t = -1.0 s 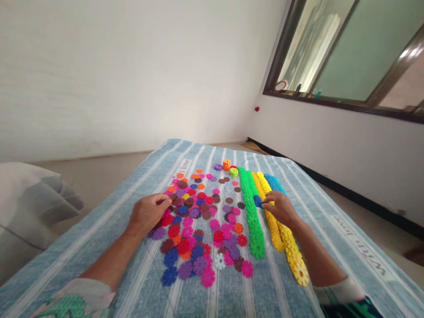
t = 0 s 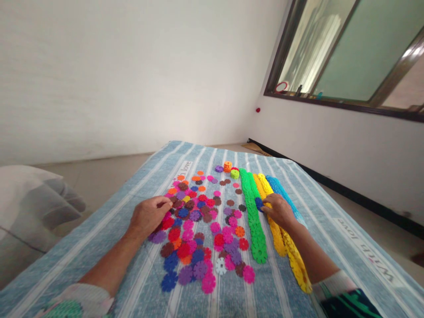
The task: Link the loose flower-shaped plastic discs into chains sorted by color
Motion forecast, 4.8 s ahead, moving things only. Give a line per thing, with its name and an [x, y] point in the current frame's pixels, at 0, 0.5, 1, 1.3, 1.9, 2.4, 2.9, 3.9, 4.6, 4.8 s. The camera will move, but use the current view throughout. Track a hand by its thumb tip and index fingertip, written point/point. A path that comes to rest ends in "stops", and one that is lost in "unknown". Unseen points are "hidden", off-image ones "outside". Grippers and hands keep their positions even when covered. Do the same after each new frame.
dark blue flower discs: [198, 257] [198, 257] [198, 257] [198, 257] [209, 253] [210, 254] [195, 258] [195, 258] [209, 243] [211, 256]
right hand: [261, 208]/[261, 205] [262, 209]/[262, 209] [235, 224]/[234, 228] [203, 258]/[197, 265] [214, 254]/[209, 255] [213, 258]/[207, 256] [192, 270]/[193, 257] [196, 261]/[196, 260] [214, 240]/[214, 243] [217, 248]/[219, 252]

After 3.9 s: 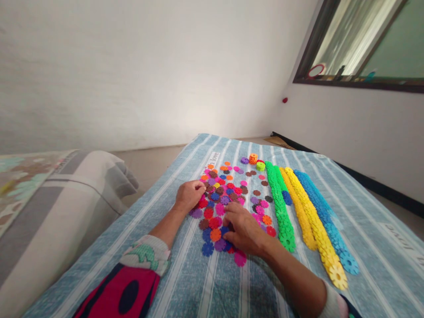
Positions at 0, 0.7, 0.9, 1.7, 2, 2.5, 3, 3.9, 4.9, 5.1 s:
dark blue flower discs: [226, 231] [237, 221] [240, 233] [239, 236] [240, 236] [288, 197] [287, 199] hidden hidden hidden
right hand: [226, 234]/[227, 233] [241, 220]/[243, 221] [244, 227]/[247, 230] [240, 239]/[239, 236] [240, 237]/[243, 239] [287, 200]/[289, 200] [288, 200]/[288, 200] [280, 198]/[279, 199] [225, 252]/[228, 247] [226, 251]/[227, 248]

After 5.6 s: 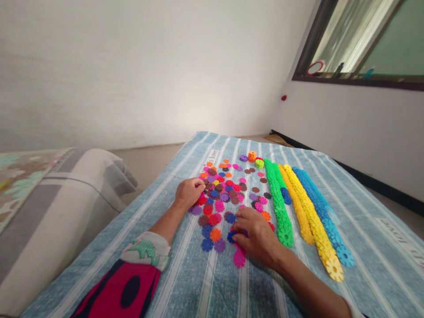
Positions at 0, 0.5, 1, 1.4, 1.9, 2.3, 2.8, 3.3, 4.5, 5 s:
dark blue flower discs: [233, 237] [231, 218] [230, 218] [238, 211] [287, 197] [287, 198] [287, 199] [288, 200] hidden hidden
right hand: [235, 235]/[234, 239] [233, 217]/[233, 220] [232, 220]/[231, 219] [244, 211]/[243, 212] [292, 198]/[291, 197] [290, 200]/[287, 198] [290, 201]/[287, 198] [287, 195]/[285, 197] [211, 238]/[214, 235] [214, 237]/[219, 237]

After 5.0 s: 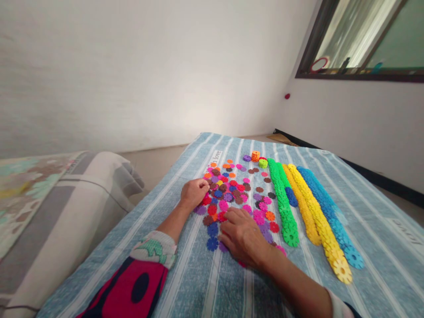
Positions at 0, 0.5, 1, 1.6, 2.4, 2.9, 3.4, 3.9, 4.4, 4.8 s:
dark blue flower disc: [213, 244] [216, 243] [213, 232] [210, 238] [293, 201] [292, 201] hidden hidden hidden hidden
left hand: [207, 186]/[208, 188] [207, 186]/[209, 189] [207, 186]/[209, 189] [207, 183]/[208, 185] [206, 182]/[206, 184] [206, 182]/[206, 184] [205, 182]/[205, 184] [205, 184]/[206, 187] [215, 192]/[215, 192] [215, 197]/[215, 195]
right hand: [219, 236]/[224, 236] [212, 249]/[215, 239] [210, 237]/[212, 228] [206, 240]/[211, 238] [294, 201]/[294, 201] [292, 199]/[290, 197] [290, 199]/[290, 203] [247, 248]/[246, 259] stops

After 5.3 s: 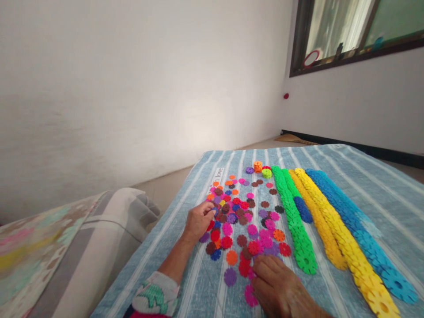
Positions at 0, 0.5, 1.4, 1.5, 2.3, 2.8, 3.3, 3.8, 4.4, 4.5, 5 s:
dark blue flower discs: [215, 210] [232, 219] [232, 216] [233, 216] [233, 217] [242, 222] [263, 237] [266, 237] [307, 213] stops
left hand: [214, 211]/[215, 211] [230, 221]/[234, 221] [230, 217]/[232, 218] [229, 217]/[233, 217] [230, 220]/[232, 215] [241, 224]/[238, 221] [262, 241]/[254, 236] [268, 241]/[260, 238] [258, 223]/[253, 228] stops
right hand: [258, 278]/[256, 293] [257, 278]/[257, 294] [254, 278]/[257, 293] [255, 278]/[257, 294] [257, 281]/[258, 295] [265, 260]/[257, 260] [268, 241]/[265, 249] [275, 241]/[272, 248] [312, 214]/[309, 218] stops

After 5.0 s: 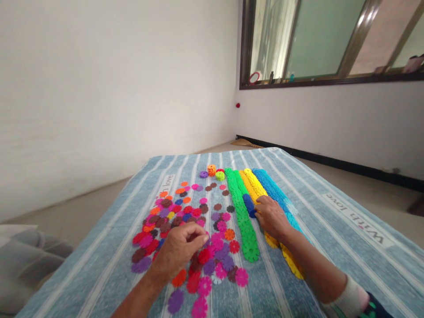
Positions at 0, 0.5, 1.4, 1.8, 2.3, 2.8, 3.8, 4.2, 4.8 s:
dark blue flower discs: [156, 290] [156, 290] [156, 290] [156, 290] [156, 290] [156, 290] [172, 279] [211, 266] [214, 265]
left hand: [207, 236]/[205, 244] [204, 234]/[201, 242] [191, 243]/[188, 253] [169, 259]/[174, 261] [162, 281]/[167, 274] [164, 278]/[168, 274] [173, 279]/[168, 278] [209, 267]/[201, 265] [213, 273]/[212, 273]
right hand: [257, 213]/[254, 216] [255, 208]/[255, 213] [204, 308]/[211, 311] [212, 312]/outside [211, 310]/outside [212, 309]/outside [209, 314]/[210, 317] [216, 270]/[211, 272] [218, 266]/[217, 276]

